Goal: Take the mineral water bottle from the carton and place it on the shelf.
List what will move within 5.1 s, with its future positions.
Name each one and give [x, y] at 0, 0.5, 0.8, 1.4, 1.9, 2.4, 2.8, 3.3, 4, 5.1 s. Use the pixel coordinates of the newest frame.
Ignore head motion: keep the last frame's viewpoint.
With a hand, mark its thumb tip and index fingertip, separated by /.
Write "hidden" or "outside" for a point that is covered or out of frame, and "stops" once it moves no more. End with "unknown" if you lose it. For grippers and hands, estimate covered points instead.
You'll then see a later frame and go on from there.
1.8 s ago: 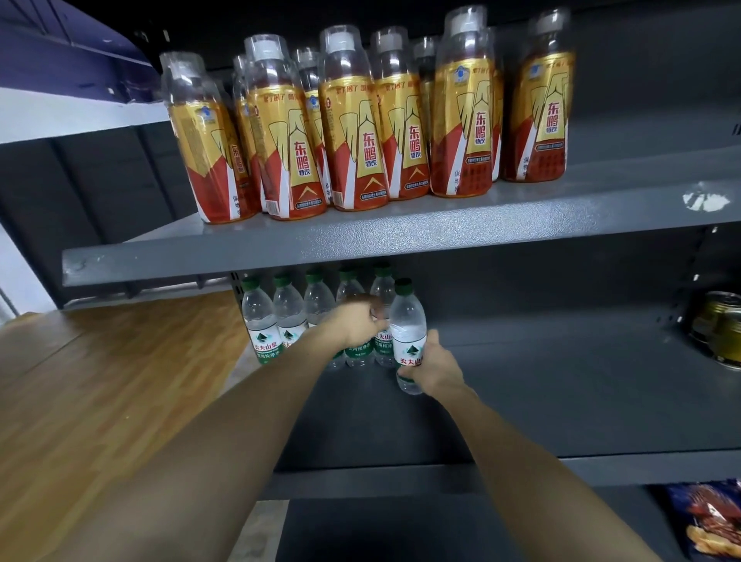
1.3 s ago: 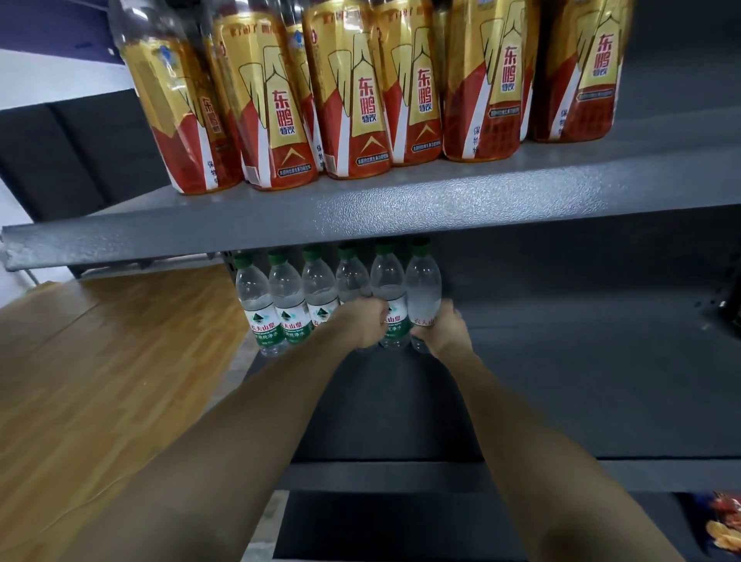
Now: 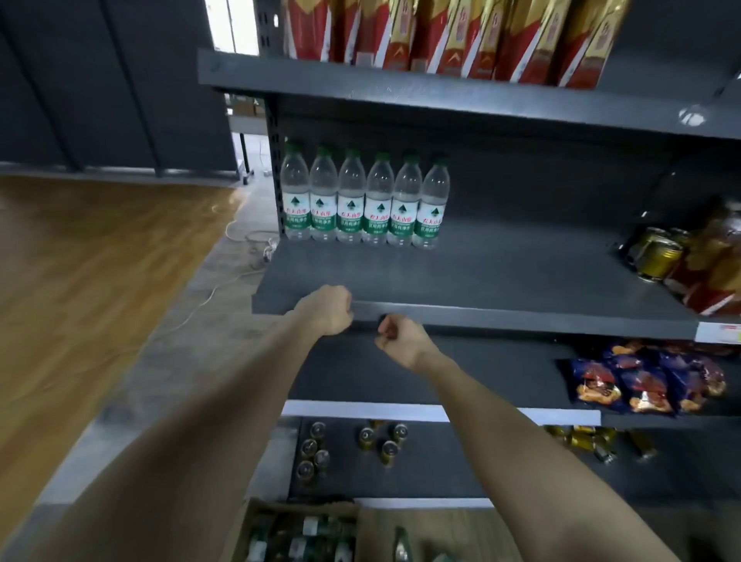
clear water bottle with green cap: hidden hidden hidden outside outside outside outside [266, 506] [258, 302] [304, 203]
left hand: [348, 314]/[344, 317] [282, 487]/[279, 495] outside outside outside outside outside [248, 530]/[244, 540] [282, 262]/[274, 256] [323, 198]/[300, 183]
right hand: [383, 341]/[383, 337] [315, 493]/[316, 496] [318, 561]/[323, 558] outside outside outside outside [268, 534]/[282, 529] [265, 349]/[254, 321] [323, 251]/[323, 256]

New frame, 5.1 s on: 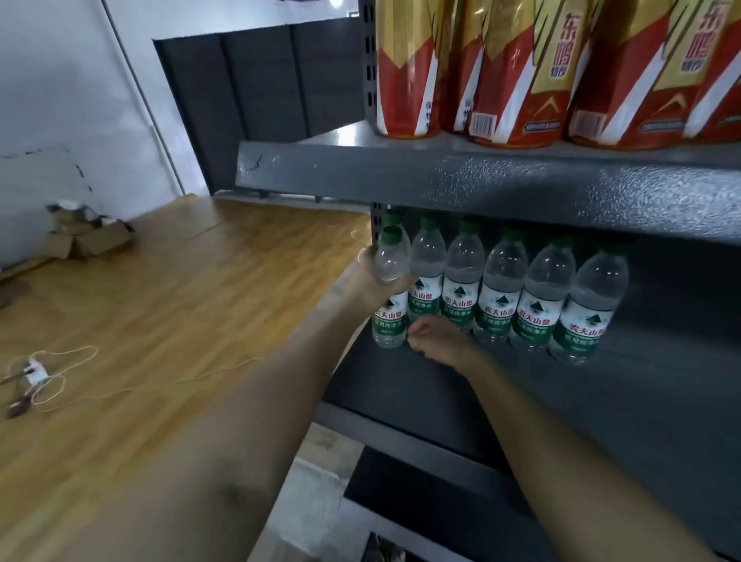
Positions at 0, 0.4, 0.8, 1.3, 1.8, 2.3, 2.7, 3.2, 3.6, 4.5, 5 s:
left hand: [420, 282]/[395, 258] [395, 293]/[381, 270] [398, 296]/[366, 269] [351, 324]/[344, 342] [298, 492]/[287, 485] outside outside outside outside outside outside
right hand: [414, 344]/[414, 347] [413, 330]/[415, 332] [414, 332]/[416, 330] [397, 357]/[394, 352] [310, 513]/[311, 522] outside outside outside outside outside outside

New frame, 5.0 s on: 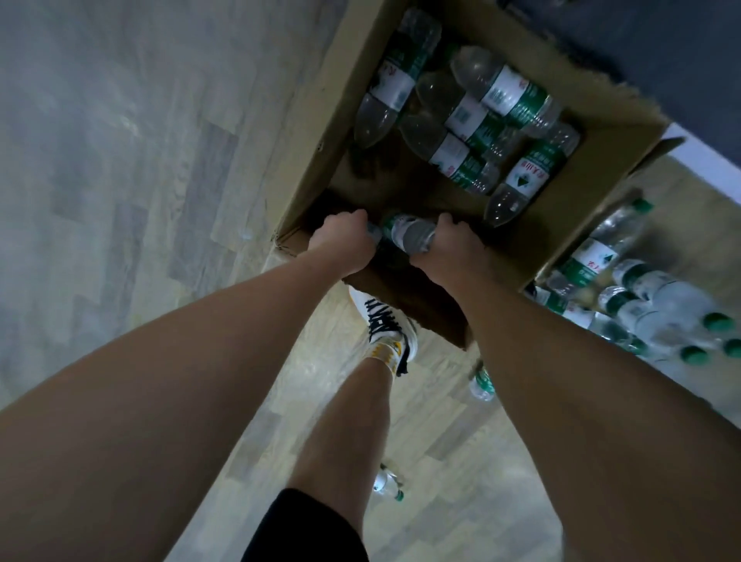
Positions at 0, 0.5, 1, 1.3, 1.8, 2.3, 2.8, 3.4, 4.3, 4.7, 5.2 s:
clear water bottle with green cap: [410, 233] [617, 342] hidden hidden hidden hidden hidden hidden hidden hidden hidden
left hand: [367, 230]/[361, 231] [374, 241]/[365, 210] unknown
right hand: [412, 256]/[441, 222] [539, 331]/[604, 195] unknown

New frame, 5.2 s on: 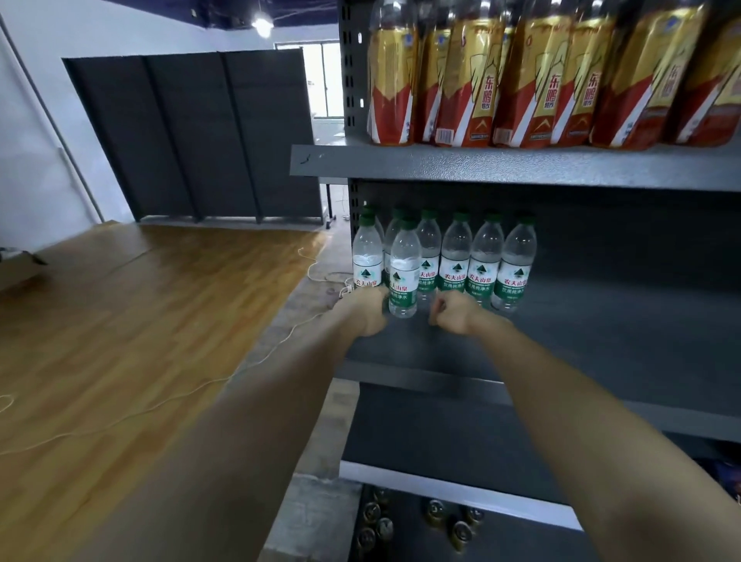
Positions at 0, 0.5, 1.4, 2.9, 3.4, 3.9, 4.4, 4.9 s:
left hand: [381, 314]/[383, 296] [373, 336]/[373, 329] [415, 256]/[397, 258] [326, 455]/[322, 452] outside outside outside outside
right hand: [433, 324]/[431, 323] [425, 350]/[424, 349] [429, 292]/[426, 291] [364, 469]/[364, 471] outside outside outside outside

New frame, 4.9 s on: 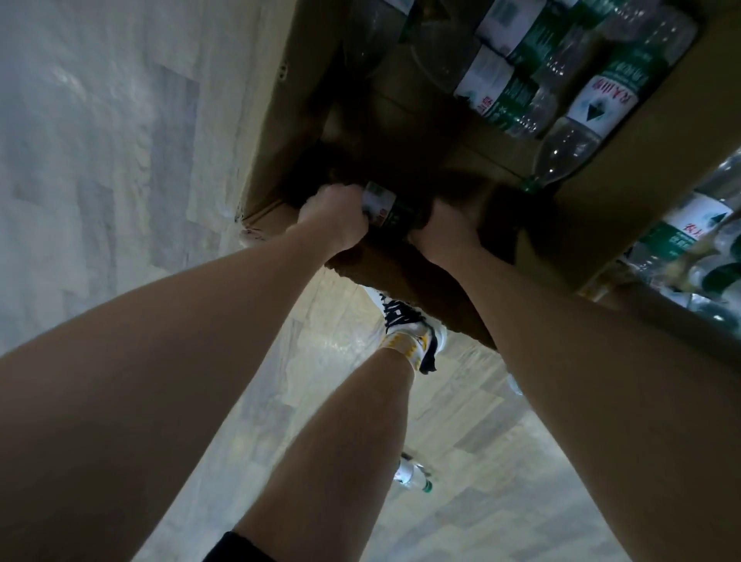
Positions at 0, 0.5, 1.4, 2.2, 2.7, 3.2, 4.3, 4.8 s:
left hand: [360, 210]/[362, 203] [348, 206]/[345, 207] [330, 175]/[327, 187] unknown
right hand: [410, 235]/[427, 211] [384, 242]/[403, 196] [507, 293]/[579, 108] unknown

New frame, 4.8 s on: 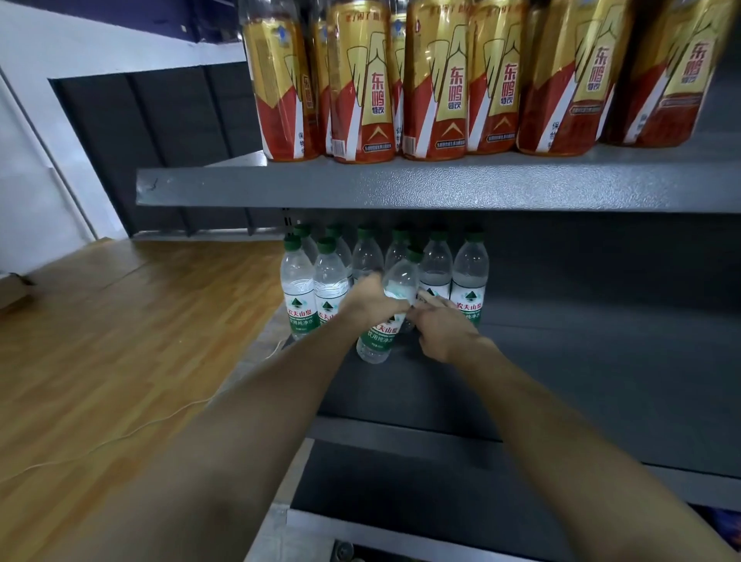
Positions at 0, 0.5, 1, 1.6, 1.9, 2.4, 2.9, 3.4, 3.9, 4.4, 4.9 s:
clear water bottle with green cap: [390, 308] [370, 310] [369, 310] [369, 298] [366, 298] [357, 293] [357, 293] hidden hidden hidden hidden
left hand: [416, 307]/[390, 293] [396, 277]/[362, 241] [386, 303]/[379, 249] [372, 292]/[380, 243] [372, 295]/[381, 250] [331, 330]/[340, 314] [251, 487]/[252, 485] outside outside outside outside
right hand: [428, 333]/[399, 306] [428, 340]/[396, 313] [416, 344]/[409, 335] [403, 335]/[398, 331] [405, 340]/[400, 334] [386, 365]/[379, 359] [294, 506]/[292, 508] outside outside outside outside

